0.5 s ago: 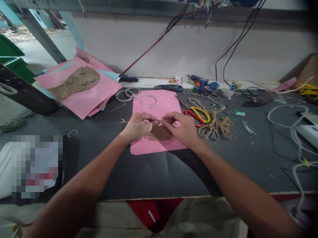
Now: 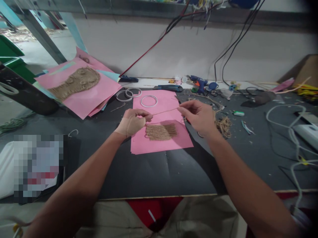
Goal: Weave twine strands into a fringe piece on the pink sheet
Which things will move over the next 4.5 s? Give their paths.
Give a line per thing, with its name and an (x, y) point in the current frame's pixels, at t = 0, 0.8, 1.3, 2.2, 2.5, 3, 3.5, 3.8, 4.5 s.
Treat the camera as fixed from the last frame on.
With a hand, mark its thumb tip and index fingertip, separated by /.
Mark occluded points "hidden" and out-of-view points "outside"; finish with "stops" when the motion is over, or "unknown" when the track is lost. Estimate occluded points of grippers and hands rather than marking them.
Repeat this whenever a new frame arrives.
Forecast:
red and yellow handled scissors: (191, 113) (189, 114) (195, 100) (174, 117) (171, 123) (170, 125) stops
long twine strand: (158, 114) (153, 116) (154, 116) (147, 111) (144, 109) (146, 111) stops
left hand: (150, 117)/(152, 118) (148, 117)/(149, 119) (147, 117)/(149, 119) (144, 112)/(145, 114) (140, 109)/(141, 111) (144, 112)/(146, 113) (145, 114)/(148, 115) stops
right hand: (179, 109)/(180, 107) (193, 116)/(198, 114) (195, 108)/(199, 104) (176, 113)/(167, 125) (171, 118)/(166, 132) (168, 122)/(166, 136) (165, 124)/(165, 137) (164, 126)/(165, 137) (163, 130)/(167, 136)

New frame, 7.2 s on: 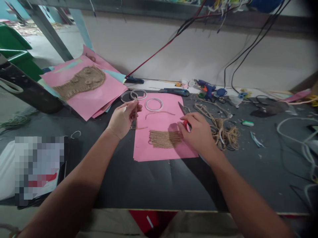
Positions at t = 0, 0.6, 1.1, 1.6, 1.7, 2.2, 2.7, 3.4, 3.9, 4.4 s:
long twine strand: (137, 111) (140, 108) (144, 101) (139, 104) (139, 104) (137, 102) (141, 101) (146, 100) (152, 99) (146, 99)
short twine strand: (160, 112) (160, 112) (160, 112) (156, 114) (154, 110) (161, 104) (180, 109) (178, 107) (159, 108) (170, 104)
left hand: (137, 100)/(138, 105) (143, 100)/(143, 104) (148, 93)/(146, 95) (145, 101)/(145, 101) (144, 102)/(144, 102) (143, 94)/(143, 93) (144, 89)/(144, 88) (146, 91)/(147, 88) (160, 94)/(158, 90) (155, 93)/(152, 88)
right hand: (181, 123)/(181, 119) (179, 124)/(176, 123) (179, 122)/(177, 121) (158, 116)/(154, 116) (154, 114)/(149, 114) (161, 100)/(159, 101) (177, 95)/(175, 94) (175, 89)/(175, 92) (157, 99)/(159, 102) (173, 95)/(173, 96)

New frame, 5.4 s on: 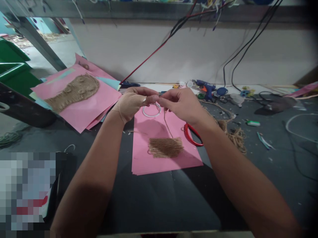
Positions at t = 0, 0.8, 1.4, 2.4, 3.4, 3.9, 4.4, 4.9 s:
long twine strand: (157, 104) (160, 109) (161, 109) (157, 100) (154, 107) (155, 117) (162, 113) (162, 114)
short twine strand: (165, 119) (163, 122) (164, 123) (168, 119) (169, 103) (170, 103) stops
left hand: (159, 98)/(157, 97) (158, 109)/(158, 105) (162, 110)/(161, 108) (156, 87)/(156, 91) (148, 101)/(145, 100) (146, 119)/(146, 115) (161, 116)/(163, 117) (161, 116)/(160, 119)
right hand: (154, 99)/(160, 106) (154, 110)/(162, 114) (156, 113)/(162, 113) (155, 103)/(158, 107) (164, 111)/(167, 117) (164, 113)/(170, 118) (160, 112)/(169, 121) (166, 121)/(163, 114)

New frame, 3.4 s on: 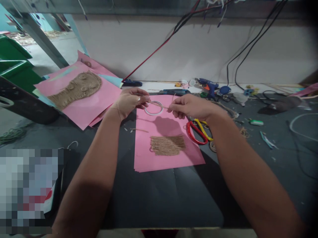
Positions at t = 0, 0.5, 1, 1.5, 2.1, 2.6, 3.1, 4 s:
red and yellow handled scissors: (194, 126) (194, 126) (194, 126) (194, 126) (194, 126) (194, 126) (195, 126) (202, 90)
long twine strand: (157, 104) (158, 115) (166, 111) (166, 111) (165, 113) (165, 114) (155, 117) (158, 96)
left hand: (151, 98)/(149, 97) (149, 116)/(149, 113) (165, 113)/(166, 115) (164, 114)/(163, 116) (163, 115)/(162, 118) (163, 116)/(163, 120) (160, 111)/(158, 114) (159, 101)/(157, 104)
right hand: (167, 109)/(170, 115) (167, 110)/(173, 116) (164, 110)/(172, 118) (169, 118)/(166, 112) (168, 115)/(169, 117) (168, 116)/(168, 119) (197, 130)/(207, 127) (194, 103)/(202, 94)

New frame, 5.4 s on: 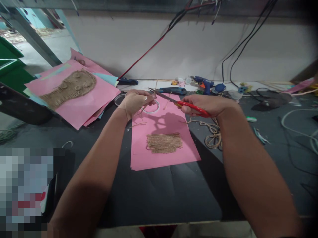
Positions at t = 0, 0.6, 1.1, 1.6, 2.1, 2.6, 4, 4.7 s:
red and yellow handled scissors: (181, 104) (180, 104) (178, 102) (177, 103) (177, 103) (176, 103) (181, 100) (196, 109)
long twine strand: (155, 95) (154, 95) (153, 94) (151, 94) (151, 95) (151, 95) (142, 103) (128, 85)
left hand: (158, 97)/(155, 102) (158, 97)/(156, 101) (154, 94)/(154, 99) (154, 94)/(153, 99) (153, 94)/(152, 99) (153, 94)/(152, 100) (151, 92)/(151, 96) (138, 70)/(138, 76)
right hand: (177, 110)/(186, 111) (175, 108)/(187, 112) (172, 106)/(179, 111) (170, 107)/(178, 111) (171, 108)/(178, 110) (171, 108)/(178, 110) (172, 103)/(183, 110) (188, 112)/(200, 112)

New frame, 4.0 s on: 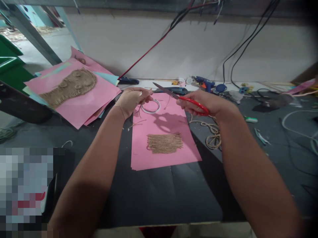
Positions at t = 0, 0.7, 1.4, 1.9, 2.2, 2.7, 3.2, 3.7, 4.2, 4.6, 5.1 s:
red and yellow handled scissors: (184, 100) (198, 109) (194, 118) stops
long twine strand: (144, 102) (131, 85) (149, 89) (164, 111) (165, 112) (160, 117) stops
short twine strand: (168, 102) (168, 102) (168, 102) (168, 102) (168, 102) (166, 103) (165, 103) (164, 104) (163, 98) (160, 103) (126, 118)
left hand: (153, 92)/(153, 96) (141, 69)/(141, 75) (149, 90)/(149, 91) (163, 113)/(162, 113) (159, 111)/(158, 109) (159, 114)/(159, 110) (155, 114)/(158, 114) (153, 110)/(157, 111) (158, 104)/(160, 103) (159, 105)/(157, 105) (131, 111)/(123, 110)
right hand: (175, 103)/(185, 110) (190, 112)/(201, 112) (172, 100)/(173, 99) (171, 110)/(167, 110) (175, 112)/(174, 113) (162, 108)/(160, 106) (164, 107)/(159, 108) (169, 107)/(162, 107) (171, 99)/(159, 104) (169, 100)/(157, 104) (167, 116)/(164, 119)

